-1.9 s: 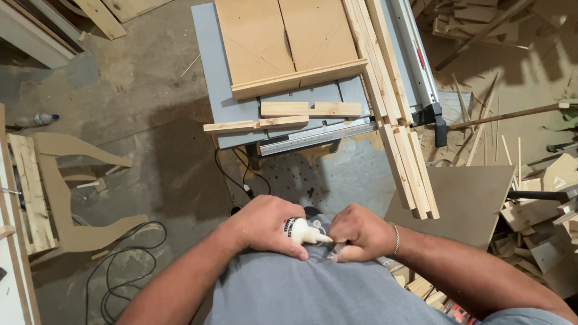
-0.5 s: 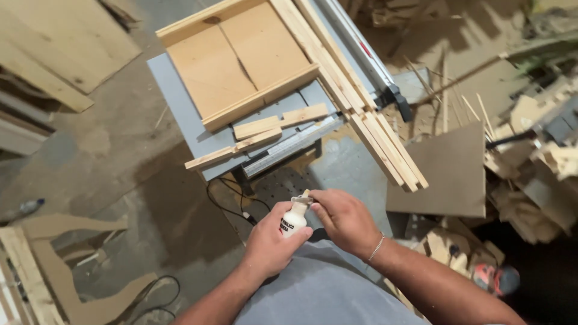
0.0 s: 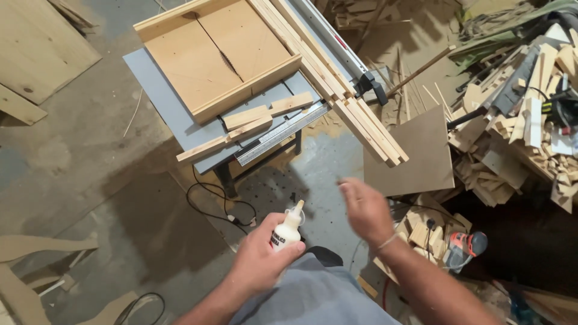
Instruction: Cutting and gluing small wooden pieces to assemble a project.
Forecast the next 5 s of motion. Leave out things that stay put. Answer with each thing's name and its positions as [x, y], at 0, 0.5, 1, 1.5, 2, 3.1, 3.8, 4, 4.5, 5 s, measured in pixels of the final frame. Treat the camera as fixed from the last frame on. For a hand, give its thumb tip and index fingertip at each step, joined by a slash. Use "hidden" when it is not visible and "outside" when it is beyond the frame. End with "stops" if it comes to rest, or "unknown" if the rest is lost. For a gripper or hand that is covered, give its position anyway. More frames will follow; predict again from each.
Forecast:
white glue bottle: [284, 237] [284, 250] [286, 256] [294, 255] [294, 265] [293, 267] [298, 270] [301, 272] [302, 270] [304, 277]
small knife with green handle: [341, 183] [305, 215] [304, 228] [311, 229] [318, 239] [315, 242] [352, 241] [352, 244] [334, 240] [326, 243]
left hand: [299, 246]/[293, 226] [299, 259]/[290, 234] [304, 259]/[289, 254] [306, 255]/[294, 258] [309, 258]/[303, 257] [307, 264]/[294, 266] [313, 263]/[309, 265] [320, 271]/[312, 258] [314, 248]/[321, 252] [323, 254]/[323, 257]
right hand: [344, 184]/[337, 180] [312, 216]/[306, 211] [310, 234]/[310, 225] [317, 235]/[316, 226] [327, 245]/[316, 242] [321, 248]/[314, 243] [330, 246]/[326, 230] [333, 237]/[334, 247] [342, 243]/[335, 243] [328, 247]/[333, 241]

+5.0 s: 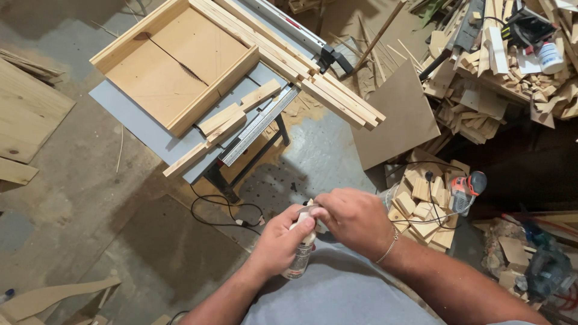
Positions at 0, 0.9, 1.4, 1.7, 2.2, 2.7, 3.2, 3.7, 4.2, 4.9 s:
white glue bottle: [300, 246] [300, 252] [303, 257] [305, 257] [305, 234] [301, 227] [307, 227] [302, 228] [299, 230] [308, 226]
small knife with green handle: [311, 209] [319, 201] [320, 216] [329, 209] [342, 198] [328, 194] [309, 211] [332, 198] [309, 213] [319, 212]
left hand: [312, 220]/[314, 224] [310, 216]/[317, 230] [318, 226]/[320, 236] [322, 239]/[318, 244] [312, 234]/[314, 228] [314, 226]/[314, 218] [311, 231]/[311, 214] [311, 230]/[309, 220] [313, 226]/[308, 221] [322, 225]/[319, 214]
right hand: [311, 211]/[319, 206] [323, 203]/[328, 206] [326, 218]/[324, 212] [329, 194]/[335, 208] [328, 214]/[319, 207] [330, 193]/[317, 197] [314, 214]/[326, 213] [336, 201]/[334, 196] [313, 216]/[325, 216] [324, 216]/[330, 215]

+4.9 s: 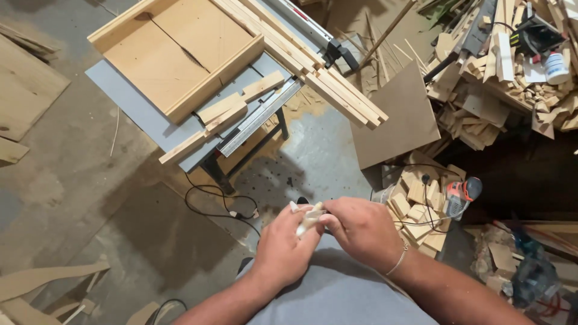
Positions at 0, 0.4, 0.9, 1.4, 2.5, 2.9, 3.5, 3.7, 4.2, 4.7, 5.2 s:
white glue bottle: [305, 227] [313, 238] [308, 230] [305, 228] [295, 214] [297, 204] [305, 177] [314, 169] [336, 150] stops
small knife with green handle: [317, 213] [330, 212] [346, 211] [341, 194] [380, 159] [402, 163] [358, 143] [337, 165] [345, 138] stops
left hand: [319, 226]/[317, 214] [326, 240]/[320, 225] [318, 231]/[315, 224] [321, 234]/[316, 221] [306, 218]/[304, 208] [303, 209]/[302, 192] [302, 155]/[309, 160] [318, 150]/[313, 151] [351, 140]/[345, 141] stops
right hand: [322, 217]/[328, 217] [383, 147]/[370, 150] [327, 211]/[327, 218] [326, 201]/[326, 212] [362, 164]/[361, 177] [377, 163]/[376, 182] [343, 136]/[346, 145] [335, 162]/[329, 173] [353, 146]/[347, 135] [356, 147]/[348, 134] [350, 142]/[354, 135]

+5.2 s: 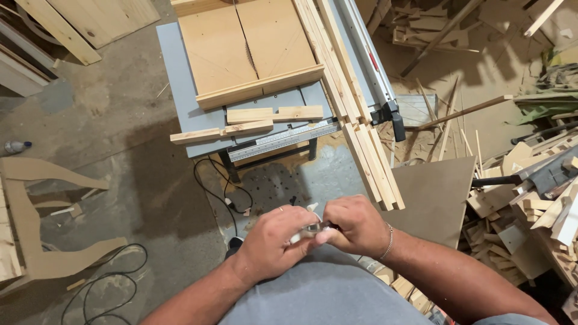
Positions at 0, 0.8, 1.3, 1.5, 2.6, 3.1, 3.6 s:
white glue bottle: [301, 236] [280, 218] [277, 248] [278, 254] [283, 247] [283, 224] [193, 260]
small knife with green handle: [321, 227] [485, 138] [315, 215] [297, 224] [302, 225] [450, 113] hidden
left hand: [321, 239]/[316, 229] [287, 226]/[287, 206] [294, 245]/[301, 226] [298, 253]/[300, 237] [305, 244]/[304, 234] [293, 239]/[294, 214] [184, 234]/[189, 231]
right hand: [319, 239]/[336, 228] [465, 149]/[488, 131] [317, 246]/[322, 220] [301, 251]/[303, 222] [300, 242]/[317, 228] [441, 130]/[434, 137] [362, 133]/[358, 122]

